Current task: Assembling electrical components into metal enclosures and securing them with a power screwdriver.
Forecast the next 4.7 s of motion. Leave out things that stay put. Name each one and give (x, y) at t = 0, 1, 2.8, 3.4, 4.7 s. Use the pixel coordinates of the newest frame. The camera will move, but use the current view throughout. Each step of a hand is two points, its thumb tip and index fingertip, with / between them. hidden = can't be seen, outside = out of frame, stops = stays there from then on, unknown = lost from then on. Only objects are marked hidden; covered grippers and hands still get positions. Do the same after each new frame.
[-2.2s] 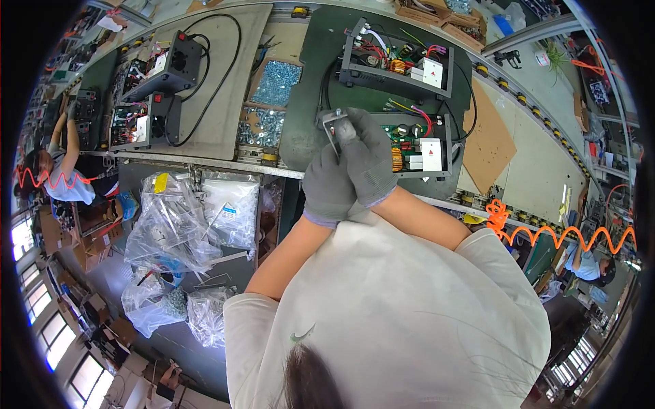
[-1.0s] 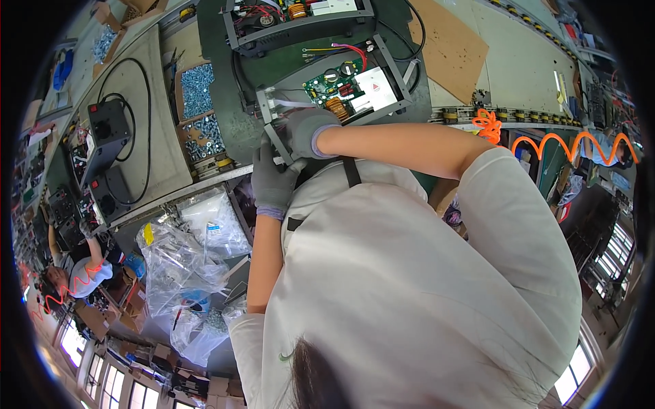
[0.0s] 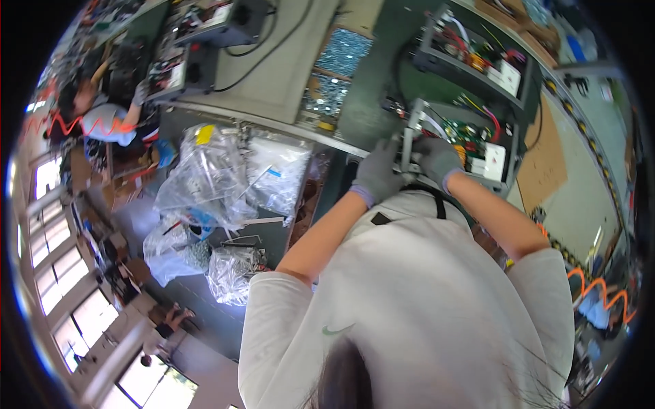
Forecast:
silver metal bracket strip: hidden (417, 166) (445, 163) stops
left hand: (412, 179)/(392, 134) (415, 178)/(397, 131) (341, 150)/(343, 141) (337, 131)/(344, 128) (318, 107)/(332, 101)
right hand: (416, 156)/(413, 150) (421, 155)/(419, 147) (500, 171)/(506, 169) (536, 163)/(535, 167) (315, 116)/(317, 106)

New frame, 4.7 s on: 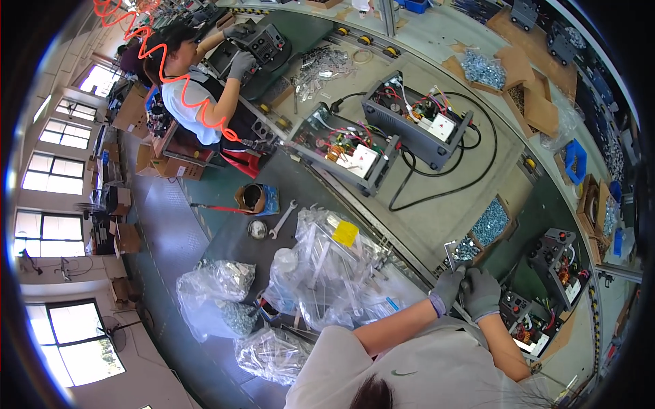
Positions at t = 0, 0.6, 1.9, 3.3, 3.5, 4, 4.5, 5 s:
silver metal bracket strip: (450, 258) (442, 253) (445, 266) (447, 267) (448, 267) (462, 271) (488, 282) (511, 315)
left hand: (462, 269)/(470, 267) (459, 263)/(464, 268) (457, 271)/(457, 276) (459, 273)/(458, 277) (460, 273)/(461, 275) (471, 280)/(472, 280) (496, 296)/(494, 292) (511, 319)/(506, 321)
right hand: (465, 283)/(469, 275) (467, 270)/(470, 263) (460, 279)/(465, 274) (464, 279)/(469, 274) (465, 281)/(470, 276) (477, 290)/(481, 283) (496, 304)/(501, 297) (522, 318)/(524, 307)

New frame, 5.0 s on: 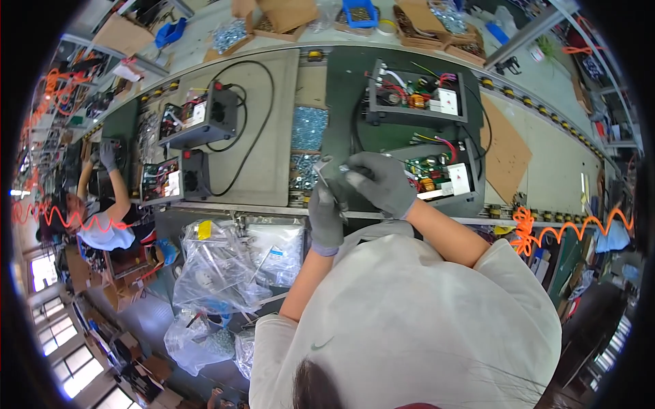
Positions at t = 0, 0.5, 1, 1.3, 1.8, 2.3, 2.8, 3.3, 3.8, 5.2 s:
silver metal bracket strip: (327, 186) (351, 196) (372, 170) (394, 103) (410, 117) (411, 118) (413, 121) (412, 123) (412, 122) (409, 112)
left hand: (320, 190)/(340, 194) (345, 194)/(356, 176) (377, 181)/(384, 170) (390, 174)/(383, 164) (379, 162)/(368, 150) (383, 133)/(363, 116) (381, 137)/(360, 119) (384, 136)/(362, 114) (380, 138)/(362, 118) (314, 140)/(307, 135)
right hand: (349, 177)/(348, 166) (356, 175)/(354, 164) (380, 154)/(369, 149) (392, 95)/(384, 92) (376, 110)/(376, 110) (372, 111)/(374, 110) (369, 112)/(370, 112) (371, 110)/(371, 109) (370, 113)/(368, 111) (375, 108)/(375, 107)

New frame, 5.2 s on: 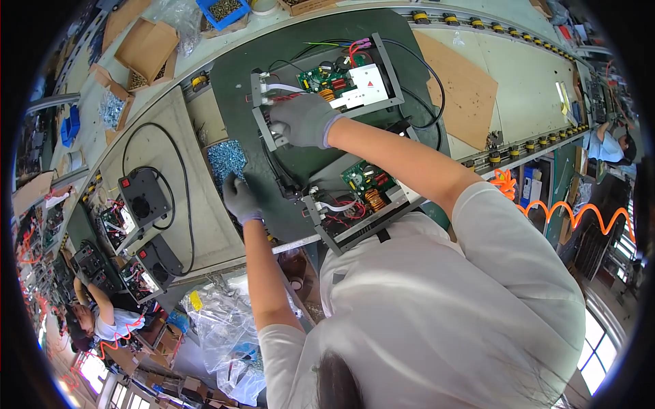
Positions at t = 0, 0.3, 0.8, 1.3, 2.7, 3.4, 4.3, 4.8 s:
red pneumatic screwdriver: hidden hidden hidden hidden hidden hidden (492, 175) (468, 192)
left hand: (239, 177)/(232, 172) (242, 173)/(232, 169) (232, 171)/(228, 166) (224, 164)/(226, 159) (253, 217)/(259, 207) (287, 202)/(298, 198) (305, 238)/(310, 230) (376, 240)/(377, 223)
right hand: (281, 127)/(281, 123) (282, 129)/(283, 124) (290, 122)/(282, 116) (292, 113)/(291, 108) (361, 130)/(360, 115) (469, 187)/(471, 181) (507, 167)/(505, 157) (506, 166)/(480, 156)

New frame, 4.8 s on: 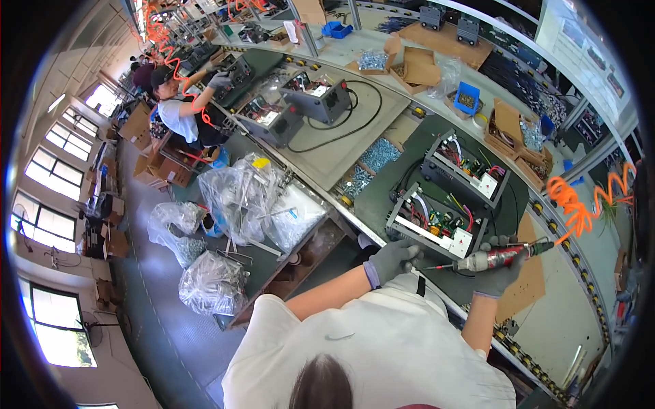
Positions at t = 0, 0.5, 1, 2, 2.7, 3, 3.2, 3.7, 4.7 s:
red pneumatic screwdriver: (494, 259) (502, 237) (518, 235) (514, 243) (497, 236) (490, 237) (484, 244) (485, 239) (513, 240)
left hand: (418, 247)/(426, 245) (418, 243)/(424, 251) (434, 237)/(435, 250) (431, 240)/(421, 236) (433, 239)/(424, 236) (435, 241)/(425, 238) (436, 237)/(428, 233) (420, 232)/(429, 228) (426, 228)/(434, 236)
right hand: (526, 253)/(515, 237) (522, 224)/(518, 213) (532, 228)/(530, 211) (500, 231)/(512, 223) (473, 232)/(487, 220) (460, 234)/(473, 221) (453, 237)/(464, 225) (462, 234)/(471, 220) (499, 238)/(511, 219)

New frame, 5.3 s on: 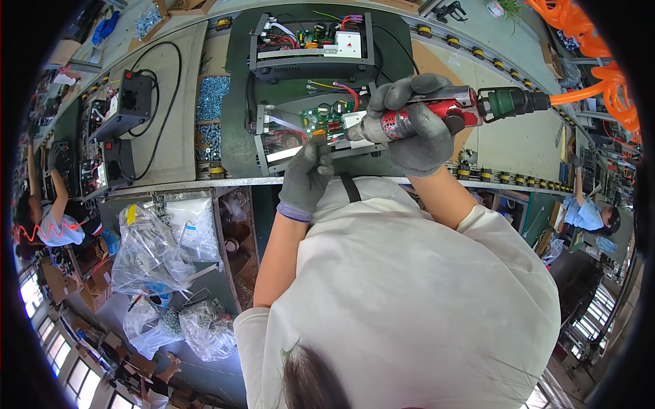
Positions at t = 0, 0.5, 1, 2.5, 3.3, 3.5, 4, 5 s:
red pneumatic screwdriver: (432, 115) (423, 115) (395, 140) (459, 82) (448, 51) (438, 30) (402, 11) (376, 7)
left hand: (302, 142)/(320, 137) (314, 154)/(322, 144) (309, 153)/(320, 142) (323, 113)/(336, 124) (310, 73)/(330, 81) (314, 51)/(304, 54) (316, 55)/(305, 55) (292, 69)/(295, 59)
right hand: (413, 113)/(419, 81) (388, 115)/(394, 93) (359, 144)/(367, 125) (449, 82)/(451, 53) (451, 45)/(452, 27) (432, 24)/(436, 7) (374, 10)/outside (333, 20)/(338, 4)

